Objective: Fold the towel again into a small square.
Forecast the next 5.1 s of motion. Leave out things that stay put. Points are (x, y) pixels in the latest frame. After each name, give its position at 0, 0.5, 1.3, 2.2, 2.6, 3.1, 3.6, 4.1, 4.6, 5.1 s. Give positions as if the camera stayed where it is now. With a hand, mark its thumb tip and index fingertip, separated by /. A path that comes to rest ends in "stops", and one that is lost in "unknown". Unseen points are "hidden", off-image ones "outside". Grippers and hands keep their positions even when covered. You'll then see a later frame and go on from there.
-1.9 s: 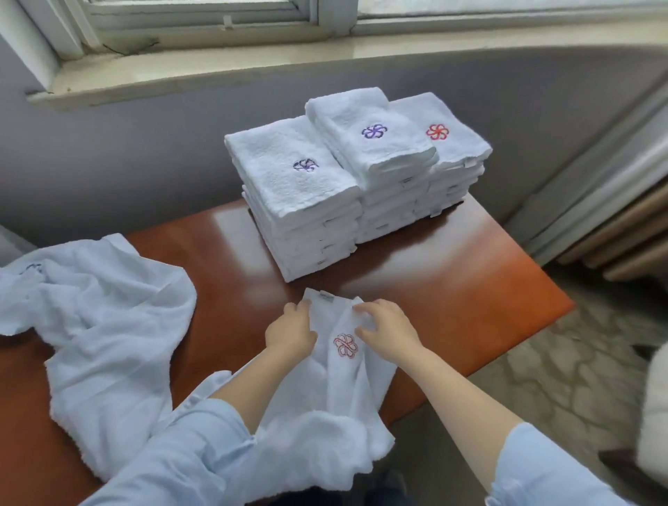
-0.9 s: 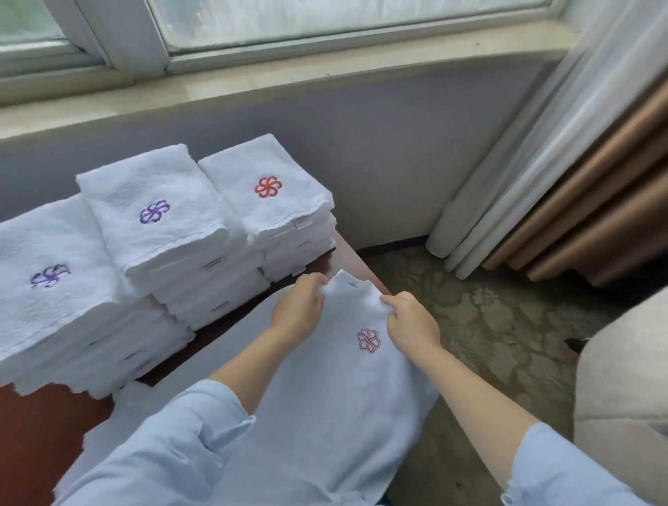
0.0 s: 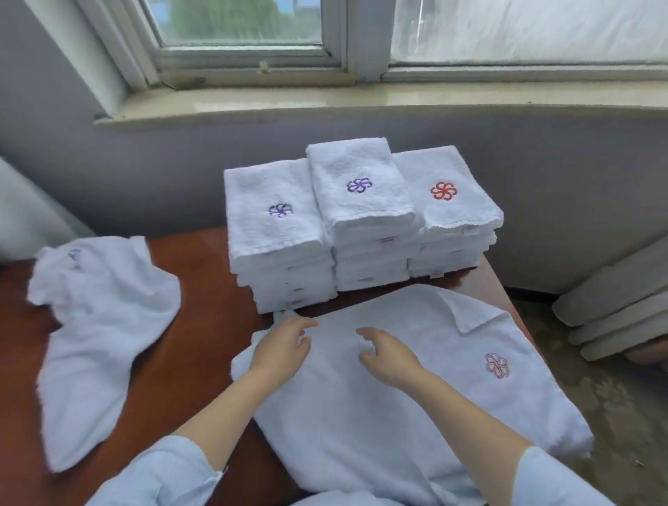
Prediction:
white towel with red flower: (391, 407) (388, 389) (359, 385) (325, 393) (309, 417) (302, 425) (344, 399) (364, 391) (386, 392) (377, 417)
left hand: (305, 335)/(316, 322) (238, 354)/(245, 358) (195, 373)/(200, 351) (183, 415)/(189, 396) (275, 375)/(286, 357) (351, 387)/(353, 348) (369, 356)/(362, 314) (372, 324)/(368, 294) (400, 294)/(398, 288) (431, 339)/(425, 332)
right hand: (363, 351)/(358, 326) (280, 360)/(293, 328) (246, 344)/(257, 349) (252, 390)/(245, 369) (331, 378)/(332, 350) (413, 391)/(419, 356) (436, 340)/(427, 317) (449, 301)/(446, 296) (488, 271)/(483, 272) (509, 308)/(513, 313)

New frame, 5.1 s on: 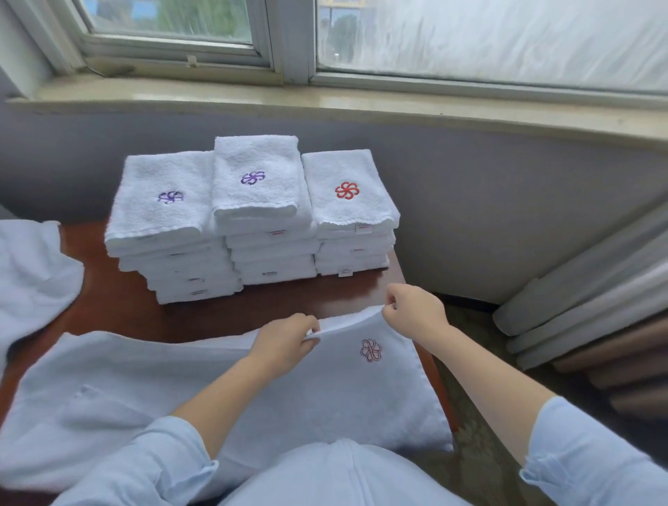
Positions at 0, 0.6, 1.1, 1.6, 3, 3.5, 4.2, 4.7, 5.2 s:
white towel with red flower: (245, 407) (231, 404) (244, 381) (260, 372) (168, 401) (186, 428) (198, 391) (195, 384) (162, 382)
left hand: (318, 333)/(316, 327) (329, 373)/(329, 350) (331, 357)/(335, 317) (302, 339)/(311, 311) (21, 455)/(18, 466) outside/(42, 479) (35, 390)/(39, 370) (52, 379)/(39, 379) (35, 336)/(32, 335)
right hand: (393, 306)/(393, 310) (377, 358)/(365, 342) (363, 358)/(350, 320) (361, 339)/(347, 308) (86, 455)/(96, 463) outside (89, 344)/(104, 330) (104, 355)/(110, 337) (56, 350)/(43, 347)

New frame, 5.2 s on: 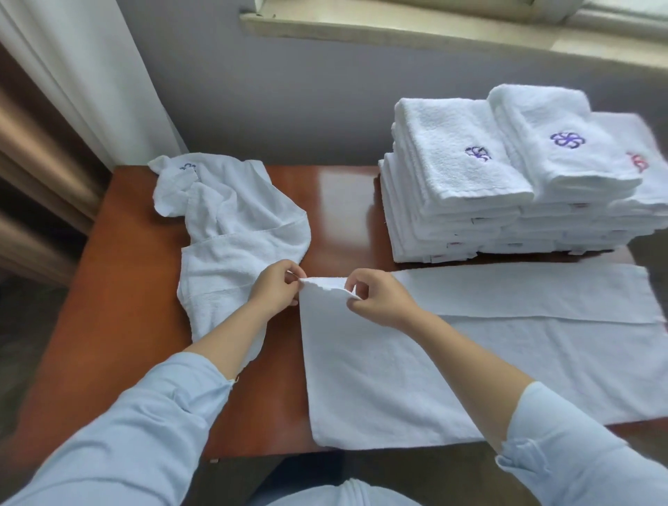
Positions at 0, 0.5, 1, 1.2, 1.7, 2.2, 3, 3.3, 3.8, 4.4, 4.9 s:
white towel with red flower: (491, 349) (480, 353) (489, 354) (494, 356) (506, 357) (515, 364) (542, 366) (533, 337) (497, 319) (478, 323) (494, 329)
left hand: (298, 282)/(301, 281) (283, 280)/(303, 285) (346, 346)/(353, 305) (346, 355)/(354, 307) (337, 365)/(346, 327) (371, 464)/(362, 402) (351, 398)/(356, 421) (344, 334)/(346, 348) (330, 315)/(336, 308) (493, 323)/(503, 314) (582, 347)/(587, 334)
right hand: (353, 302)/(351, 298) (346, 336)/(325, 335) (410, 330)/(399, 315) (412, 329)/(402, 321) (420, 379)/(406, 336) (443, 452)/(421, 397) (472, 383)/(471, 386) (469, 311)/(455, 309) (441, 301)/(435, 302) (548, 343)/(542, 316) (632, 376)/(623, 359)

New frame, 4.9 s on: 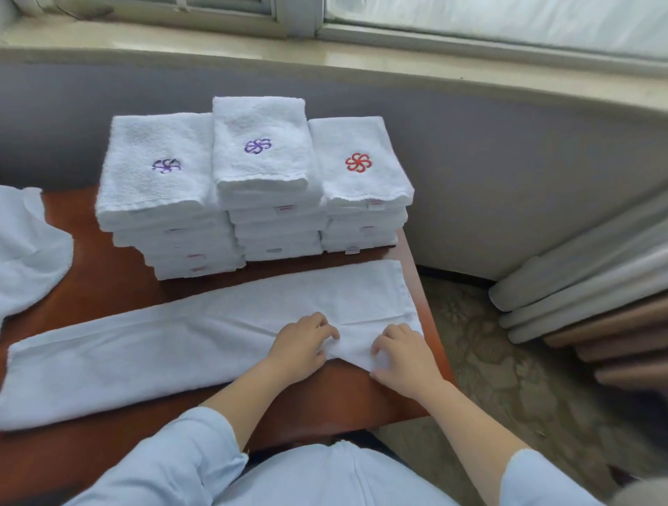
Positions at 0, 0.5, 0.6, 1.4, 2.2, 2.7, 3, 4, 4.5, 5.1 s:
white towel with red flower: (230, 339) (237, 335) (235, 336) (236, 331) (232, 329) (204, 351) (164, 386) (92, 393) (84, 379) (237, 336)
left hand: (323, 346)/(337, 331) (328, 339)/(333, 331) (328, 328)/(332, 321) (320, 315)/(332, 289) (99, 367)/(119, 331) (40, 429)/(70, 379) outside/(30, 436) outside (15, 390)/(43, 383) (213, 326)/(214, 322)
right hand: (371, 369)/(372, 352) (390, 358)/(387, 354) (391, 339)/(390, 333) (372, 318)/(366, 287) (152, 374)/(151, 337) (98, 439)/(108, 398) outside/(32, 462) outside (50, 443)/(55, 429) (233, 365)/(243, 349)

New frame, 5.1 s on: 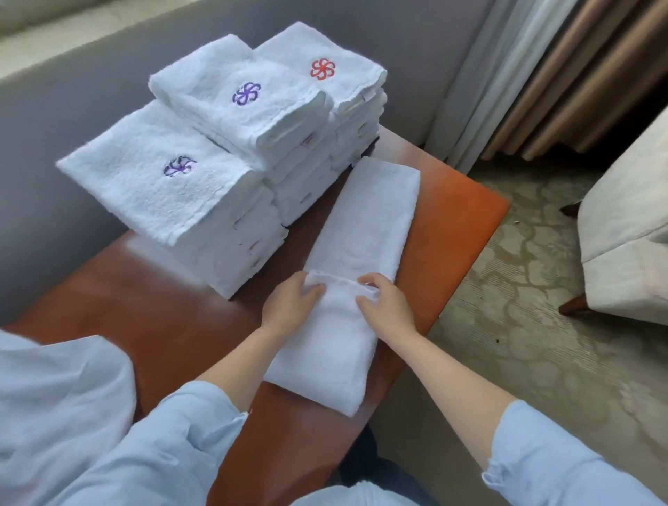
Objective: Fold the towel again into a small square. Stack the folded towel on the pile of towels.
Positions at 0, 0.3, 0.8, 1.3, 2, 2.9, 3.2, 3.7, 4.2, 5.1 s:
white towel with red flower: (344, 276) (344, 276) (351, 281) (354, 305) (366, 290) (374, 268) (358, 292) (327, 363) (322, 367) (320, 357)
left hand: (321, 284)/(315, 284) (317, 286)/(310, 277) (334, 336)/(324, 294) (339, 344)/(332, 300) (406, 199)/(393, 175) (397, 185)/(386, 183) (384, 186)/(388, 173) (309, 288)/(313, 277) (263, 383)/(269, 377) (276, 381)/(310, 329)
right hand: (361, 297)/(356, 281) (365, 297)/(359, 277) (352, 350)/(357, 289) (365, 365)/(371, 301) (433, 220)/(448, 190) (438, 209)/(442, 203) (425, 205)/(426, 198) (370, 312)/(370, 302) (332, 397)/(328, 388) (315, 425)/(341, 339)

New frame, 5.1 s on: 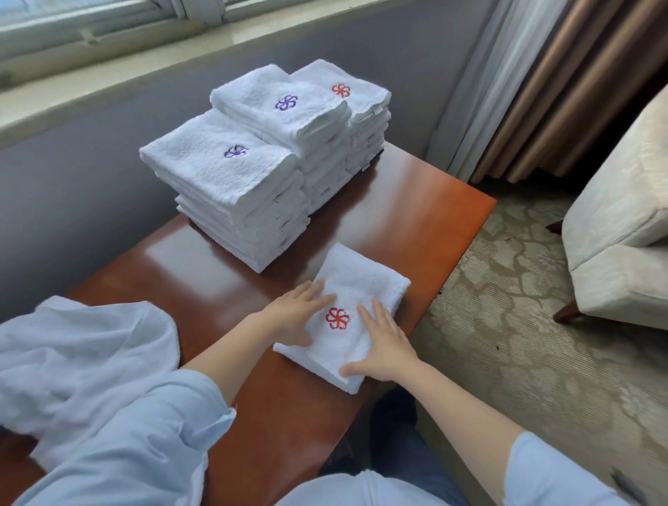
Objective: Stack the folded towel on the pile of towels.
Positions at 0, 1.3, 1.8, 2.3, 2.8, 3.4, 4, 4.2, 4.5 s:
white towel with red flower: (342, 315) (371, 342) (426, 236) (472, 109) (387, 42) (343, 61) (345, 59) (350, 63) (350, 63)
left hand: (304, 336)/(333, 293) (342, 364)/(344, 308) (402, 254)/(392, 199) (463, 131)/(428, 88) (377, 56)/(347, 24) (335, 78)/(307, 52) (341, 78)/(325, 69) (358, 75)/(326, 55) (360, 134)/(307, 112)
right hand: (340, 369)/(360, 301) (398, 362)/(394, 315) (462, 261)/(451, 208) (511, 124)/(486, 79) (421, 51)/(396, 16) (377, 67)/(352, 46) (370, 71)/(348, 57) (375, 78)/(343, 43) (378, 126)/(330, 84)

